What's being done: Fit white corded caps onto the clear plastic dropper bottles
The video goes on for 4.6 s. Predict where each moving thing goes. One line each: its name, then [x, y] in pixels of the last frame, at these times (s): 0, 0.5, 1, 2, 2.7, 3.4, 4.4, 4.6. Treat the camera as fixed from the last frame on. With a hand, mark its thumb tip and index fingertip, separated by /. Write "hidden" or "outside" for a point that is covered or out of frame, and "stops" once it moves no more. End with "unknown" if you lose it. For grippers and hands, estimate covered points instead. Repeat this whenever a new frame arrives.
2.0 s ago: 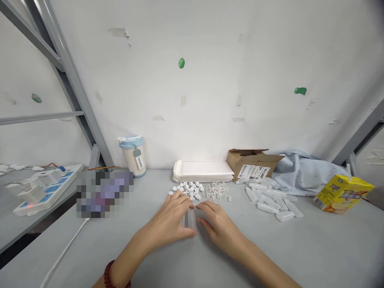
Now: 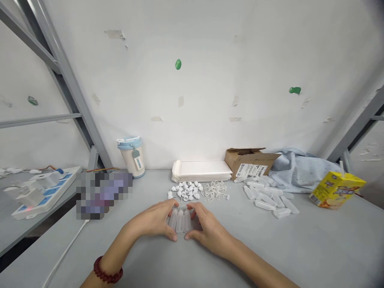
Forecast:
clear plastic dropper bottle: hidden hidden hidden [243, 190] [202, 206] [203, 205] [201, 215] [200, 215]
left hand: [177, 241]/[179, 209] [178, 239]/[179, 212] [180, 223]/[178, 198] [225, 204]/[224, 211] [193, 205]/[199, 204] [196, 209]/[207, 205] [201, 220]/[208, 203] [199, 222]/[208, 208]
right hand: [187, 237]/[185, 208] [187, 238]/[185, 209] [197, 222]/[197, 197] [248, 194]/[246, 194] [202, 212]/[199, 206] [202, 209]/[198, 200] [203, 205]/[194, 212] [200, 210]/[192, 202]

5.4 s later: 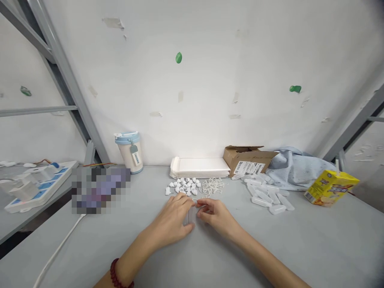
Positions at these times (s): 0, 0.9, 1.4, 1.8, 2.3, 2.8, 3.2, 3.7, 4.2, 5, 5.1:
clear plastic dropper bottle: hidden hidden hidden hidden [256, 198] [206, 194] [198, 201] [199, 197] [201, 204] [200, 216] [200, 216]
white corded cap: hidden hidden hidden [208, 185] [191, 181] [190, 191] [192, 194] [196, 193] [199, 193] hidden hidden
left hand: [191, 224]/[199, 210] [190, 227]/[199, 210] [198, 200]/[202, 199] [204, 188]/[206, 196] [191, 182]/[192, 184] [187, 192]/[189, 194] [189, 195]/[193, 197] [191, 203]/[199, 198] [199, 211]/[202, 194] [198, 223]/[202, 212] [197, 222]/[201, 211]
right hand: [199, 215]/[193, 208] [206, 201]/[204, 193] [246, 187]/[239, 183] [256, 189]/[247, 184] [264, 206]/[254, 199] [209, 195]/[213, 194] [198, 204]/[201, 199] [201, 200]/[195, 193] [204, 198]/[198, 195] [200, 213]/[201, 217] [200, 213]/[200, 216]

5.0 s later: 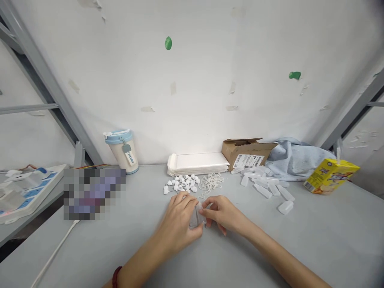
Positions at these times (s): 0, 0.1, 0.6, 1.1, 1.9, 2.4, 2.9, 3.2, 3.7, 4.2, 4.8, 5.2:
clear plastic dropper bottle: hidden hidden hidden hidden hidden [241, 181] [218, 191] [211, 194] [208, 195] [209, 195] [204, 200] [203, 201]
white corded cap: hidden hidden hidden hidden [203, 171] [205, 169] [195, 190] [194, 196] [194, 198] [194, 197] [197, 197] [197, 198]
left hand: [199, 221]/[203, 210] [198, 220]/[202, 209] [197, 223]/[202, 208] [202, 193]/[203, 193] [202, 171]/[205, 177] [203, 169]/[206, 174] [194, 188]/[196, 194] [192, 195]/[194, 203] [192, 197]/[193, 205] [192, 198]/[192, 206] [198, 201]/[198, 203] [198, 202]/[200, 202]
right hand: [200, 211]/[202, 214] [200, 211]/[201, 214] [201, 210]/[200, 212] [257, 185]/[249, 182] [264, 189]/[257, 188] [245, 185]/[239, 182] [216, 191]/[210, 184] [212, 196]/[205, 186] [210, 200]/[202, 187] [210, 198]/[203, 185] [207, 205]/[197, 198] [209, 206]/[198, 199]

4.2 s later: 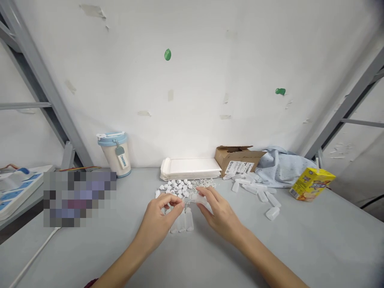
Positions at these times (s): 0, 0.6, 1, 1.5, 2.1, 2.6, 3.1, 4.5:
clear plastic dropper bottle: [200, 199] [195, 204] [194, 205] [193, 202] [201, 213] [196, 218] stops
white corded cap: [185, 201] [188, 201] [188, 202] [191, 195] hidden hidden [195, 204] [195, 204]
left hand: [183, 202]/[183, 210] [189, 205]/[189, 207] [189, 206]/[191, 206] [190, 209]/[191, 200] [200, 219]/[202, 206] [196, 224]/[198, 216] [194, 189]/[197, 191] [200, 177]/[201, 181]
right hand: [201, 202]/[195, 190] [198, 210]/[188, 202] [199, 210]/[189, 203] [195, 205]/[189, 201] [200, 207]/[202, 217] [198, 215]/[199, 217] [214, 195]/[212, 199] [232, 181]/[231, 181]

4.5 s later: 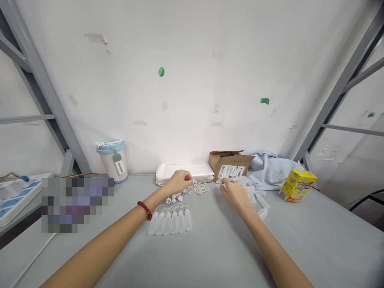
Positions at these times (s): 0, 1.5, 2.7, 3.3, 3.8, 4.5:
clear plastic dropper bottle: [223, 186] [199, 194] [189, 203] [189, 209] [191, 200] [190, 209]
white corded cap: [193, 181] [189, 187] [182, 199] [182, 206] [187, 202] [190, 199]
left hand: [192, 181]/[193, 185] [188, 184]/[188, 188] [183, 201]/[184, 204] [186, 205]/[182, 214] [184, 204]/[188, 207] [190, 217]/[192, 197]
right hand: [223, 185]/[223, 185] [199, 197]/[196, 187] [191, 209]/[185, 197] [186, 213]/[185, 205] [189, 202]/[190, 198] [191, 198]/[184, 202]

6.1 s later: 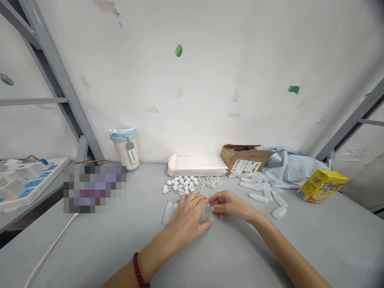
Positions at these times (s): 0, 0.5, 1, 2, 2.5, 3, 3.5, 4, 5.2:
clear plastic dropper bottle: hidden hidden hidden [247, 193] [237, 189] [204, 196] [206, 199] [208, 193] [217, 210]
white corded cap: hidden hidden hidden [202, 178] [199, 171] [199, 189] [204, 192] [206, 186] [215, 199]
left hand: [209, 222]/[212, 206] [208, 221]/[211, 209] [209, 215]/[208, 201] [200, 178]/[201, 186] [198, 169]/[200, 172] [197, 190]/[199, 191] [199, 197]/[208, 192] [199, 201]/[211, 189] [219, 218]/[219, 202]
right hand: [211, 209]/[209, 207] [211, 210]/[208, 207] [219, 201]/[217, 198] [255, 198]/[250, 196] [238, 191]/[235, 187] [203, 203]/[201, 198] [206, 200]/[201, 195] [209, 196]/[205, 185] [220, 203]/[218, 209]

